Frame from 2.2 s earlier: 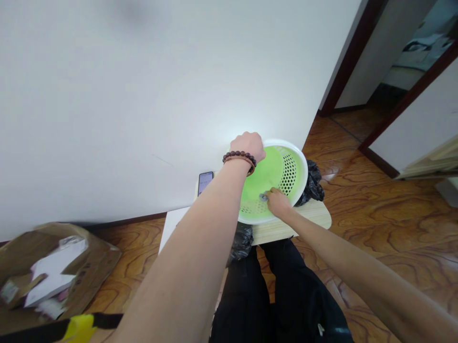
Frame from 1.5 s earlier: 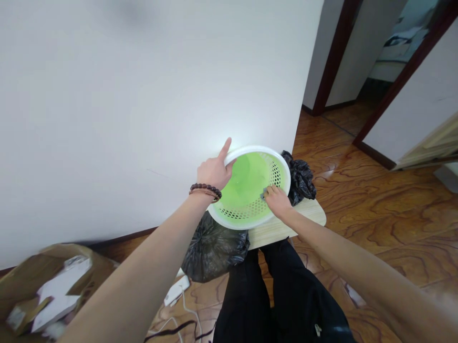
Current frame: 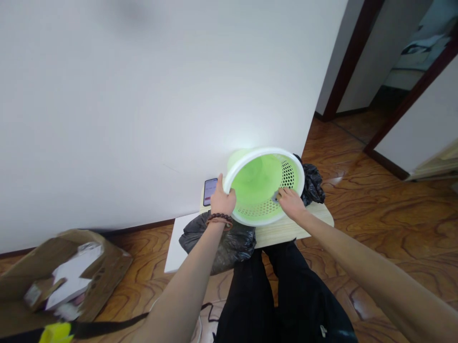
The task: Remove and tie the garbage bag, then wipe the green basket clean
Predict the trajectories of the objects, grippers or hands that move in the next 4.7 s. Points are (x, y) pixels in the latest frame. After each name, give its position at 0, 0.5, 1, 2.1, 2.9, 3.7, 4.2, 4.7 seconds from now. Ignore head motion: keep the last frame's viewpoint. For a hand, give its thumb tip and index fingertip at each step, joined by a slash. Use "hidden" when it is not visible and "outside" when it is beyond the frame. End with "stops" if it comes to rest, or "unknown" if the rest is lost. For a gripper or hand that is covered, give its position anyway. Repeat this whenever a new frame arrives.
green plastic waste basket: (260, 184) (260, 190) (249, 174) (258, 242) (248, 251) (241, 253) (239, 247) (244, 243)
small gray cloth: (276, 196) (275, 196) (265, 173) (278, 242) (239, 265) (260, 216) (247, 233) (226, 259)
left hand: (232, 191)/(226, 177) (239, 215)/(237, 206) (246, 214)/(238, 202) (249, 327)/(207, 284) outside/(204, 300) (228, 342)/(194, 306) (236, 333)/(200, 303) (242, 331)/(205, 293)
right hand: (280, 200)/(278, 201) (277, 199)/(275, 198) (272, 173)/(266, 174) (287, 258)/(276, 232) (246, 270)/(245, 265) (273, 223)/(263, 215) (256, 237)/(251, 233) (228, 263)/(232, 264)

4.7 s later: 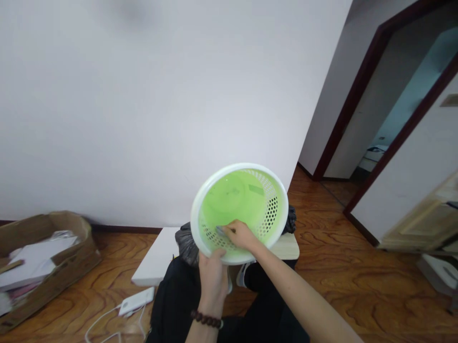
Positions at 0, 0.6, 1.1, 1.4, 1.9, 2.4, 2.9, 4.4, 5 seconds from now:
green plastic waste basket: (239, 212) (228, 214) (250, 214) (258, 209) (253, 210) (256, 207) (233, 209) (234, 214) (252, 216)
small gray cloth: (223, 231) (224, 241) (248, 227) (235, 224) (233, 226) (243, 219) (232, 224) (232, 224) (234, 214)
left hand: (228, 250)/(214, 232) (236, 257)/(231, 238) (243, 261)/(236, 242) (245, 259)/(239, 241) (243, 258)/(237, 241) (242, 256)/(235, 241) (228, 252)/(219, 239) (220, 250)/(213, 236) (228, 253)/(225, 238)
right hand: (225, 229)/(225, 237) (227, 241)/(225, 242) (252, 227)/(248, 225) (241, 225)/(239, 220) (238, 226)/(235, 222) (245, 222)/(247, 217) (258, 221)/(250, 214) (252, 225)/(247, 209) (238, 217)/(234, 215)

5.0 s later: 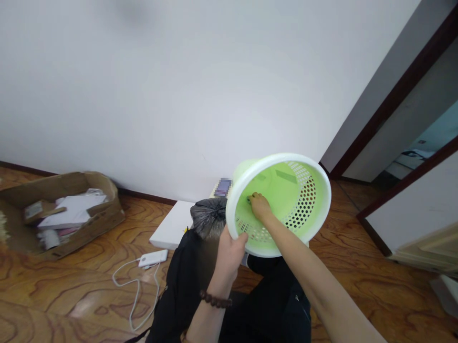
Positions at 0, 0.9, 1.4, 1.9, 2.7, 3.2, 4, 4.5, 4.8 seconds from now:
green plastic waste basket: (276, 203) (267, 199) (268, 199) (269, 200) (264, 200) (267, 202) (277, 204) (273, 203) (269, 201)
small gray cloth: (250, 198) (256, 206) (262, 207) (265, 205) (262, 216) (268, 201) (250, 211) (254, 212) (249, 214)
right hand: (253, 201)/(249, 199) (257, 208)/(252, 204) (259, 208)/(259, 205) (268, 206)/(266, 207) (262, 213)/(264, 215) (259, 212)/(263, 203) (254, 215)/(250, 214) (255, 214)/(255, 213) (258, 216)/(251, 214)

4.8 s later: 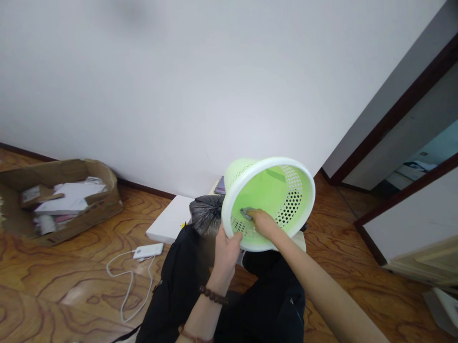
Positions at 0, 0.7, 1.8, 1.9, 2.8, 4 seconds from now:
green plastic waste basket: (267, 202) (262, 201) (272, 205) (269, 204) (264, 203) (273, 210)
small gray cloth: (246, 213) (261, 208) (248, 212) (243, 213) (267, 204) (254, 218)
left hand: (242, 234)/(237, 218) (240, 233)/(233, 217) (244, 236)/(239, 219) (243, 236)/(238, 219) (240, 234)/(234, 216) (248, 240)/(243, 226)
right hand: (255, 216)/(248, 214) (260, 215)/(256, 214) (250, 216)/(246, 213) (246, 219)/(241, 215) (267, 212)/(264, 212) (256, 223)/(254, 222)

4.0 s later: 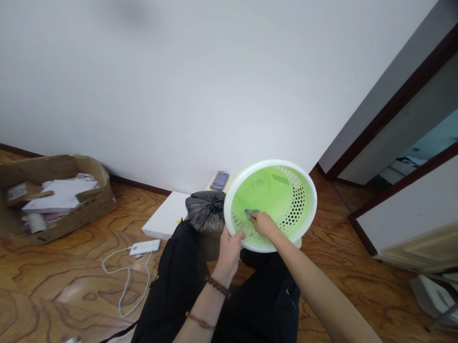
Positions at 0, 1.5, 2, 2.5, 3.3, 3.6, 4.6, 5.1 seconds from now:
green plastic waste basket: (270, 205) (269, 184) (270, 185) (266, 181) (267, 180) (267, 178) stops
small gray cloth: (251, 213) (255, 197) (259, 200) (262, 197) (256, 197) (258, 196) (250, 194) (264, 193)
left hand: (244, 235)/(240, 222) (246, 184)/(234, 181) (259, 167)/(254, 152) (266, 160)/(272, 154) (277, 159)/(285, 154) (276, 155)/(282, 151) (278, 156)/(282, 152) (275, 155)/(278, 151)
right hand: (252, 218)/(251, 217) (257, 200)/(256, 201) (263, 203)/(260, 204) (261, 202)/(259, 201) (257, 202)/(255, 201) (258, 200)/(255, 199) (250, 195)/(249, 198) (263, 197)/(261, 199)

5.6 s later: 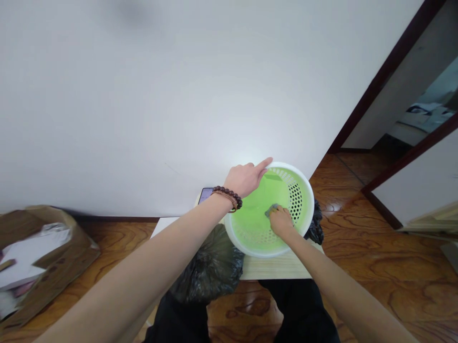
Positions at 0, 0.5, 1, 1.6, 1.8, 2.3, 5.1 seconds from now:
small gray cloth: (273, 210) (272, 211) (264, 216) (249, 218) (275, 207) (269, 217) (243, 220)
right hand: (272, 219)/(269, 219) (272, 217)/(268, 218) (264, 221)/(262, 220) (256, 221)/(253, 219) (271, 217)/(268, 216) (273, 224)/(267, 221) (253, 226)/(246, 225)

